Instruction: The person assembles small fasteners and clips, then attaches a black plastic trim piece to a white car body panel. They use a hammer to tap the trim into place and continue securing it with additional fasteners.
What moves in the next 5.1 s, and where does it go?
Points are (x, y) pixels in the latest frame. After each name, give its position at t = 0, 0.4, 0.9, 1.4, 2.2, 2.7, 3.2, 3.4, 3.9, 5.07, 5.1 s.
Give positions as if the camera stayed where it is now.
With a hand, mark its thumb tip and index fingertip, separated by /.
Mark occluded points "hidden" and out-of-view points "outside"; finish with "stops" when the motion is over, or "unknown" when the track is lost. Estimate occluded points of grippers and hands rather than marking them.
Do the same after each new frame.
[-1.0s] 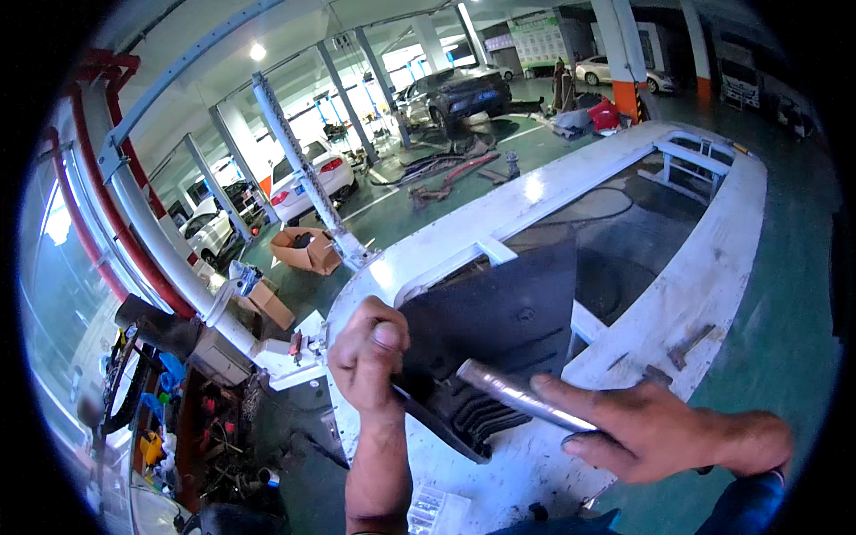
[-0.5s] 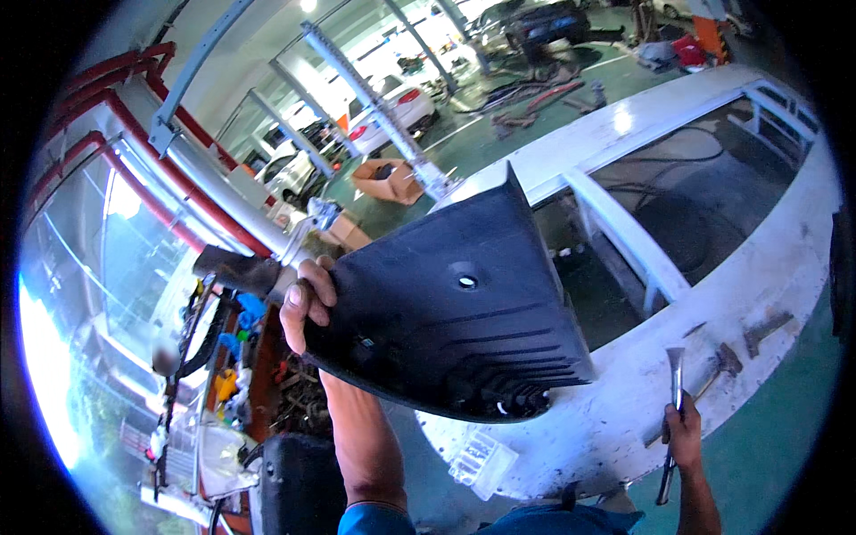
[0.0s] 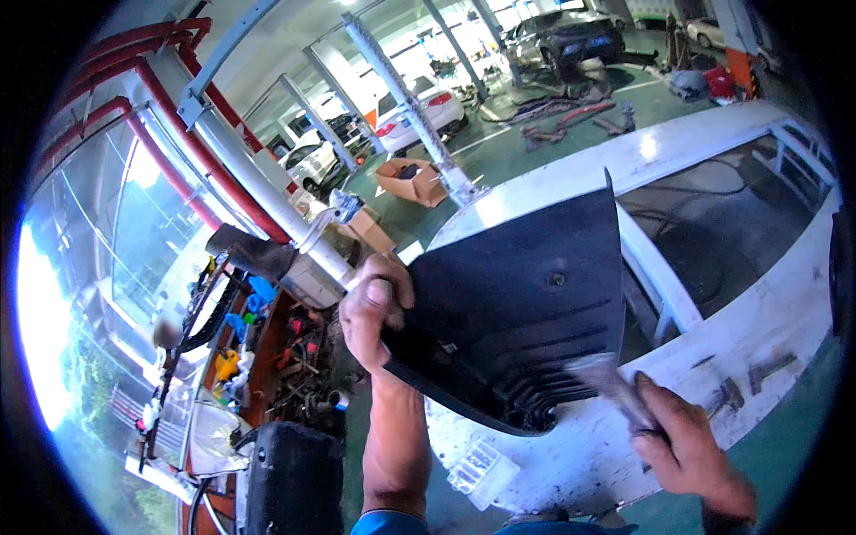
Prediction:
black ribbed plastic trim panel: (511, 321) (526, 352) (538, 379) (545, 380) (449, 357) (439, 334) (521, 300) (541, 346) (496, 338) stops
flat metal pry tool: (623, 396) (534, 404) (537, 434) (544, 436) (633, 426) (613, 424) (617, 447) stops
left hand: (373, 288)/(397, 320) (401, 328)/(422, 351) (418, 352)/(434, 373) (415, 357)/(433, 373) (314, 313)/(334, 335) (289, 322)/(313, 343) (408, 277)/(414, 299) (401, 252)/(427, 266) (337, 242)/(370, 215) (390, 255)/(373, 238) (386, 255)/(370, 239)
right hand: (636, 437)/(642, 372) (597, 449)/(564, 381) (604, 469)/(571, 406) (611, 468)/(577, 406) (624, 439)/(633, 430) (618, 436)/(625, 426) (619, 286)/(620, 255) (432, 238)/(423, 202) (401, 243)/(387, 223) (397, 240)/(390, 234) (394, 242)/(387, 236)

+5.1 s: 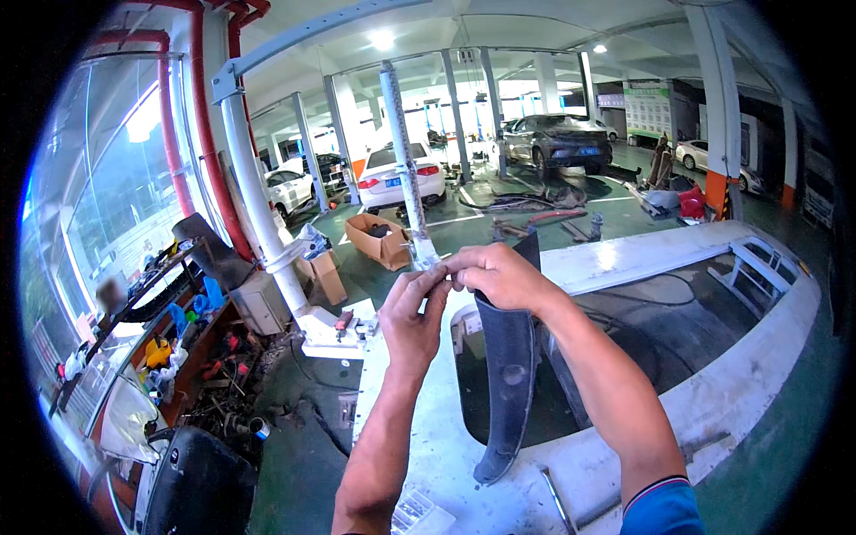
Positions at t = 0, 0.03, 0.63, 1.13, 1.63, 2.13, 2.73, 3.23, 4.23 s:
black ribbed plastic trim panel: (508, 366) (508, 366) (500, 366) (495, 374) (497, 380) (494, 387) (530, 337) (417, 376) (534, 436)
small fastener clip: (448, 277) (446, 278) (430, 282) (422, 288) (418, 306) (417, 303) hidden hidden hidden
left hand: (445, 285)/(440, 269) (442, 285)/(437, 269) (430, 291)/(422, 276) (419, 292)/(411, 290) (420, 318)/(413, 301) (406, 307)/(414, 289) (509, 420)/(464, 385) (393, 415)/(385, 399) (364, 449)/(376, 442)
right hand: (454, 276)/(443, 271) (452, 277)/(440, 272) (440, 283)/(430, 280) (435, 299)/(424, 289) (435, 307)/(426, 286) (429, 316)/(414, 288) (430, 280)/(438, 273) (588, 417)/(588, 407) (688, 386)/(684, 386)

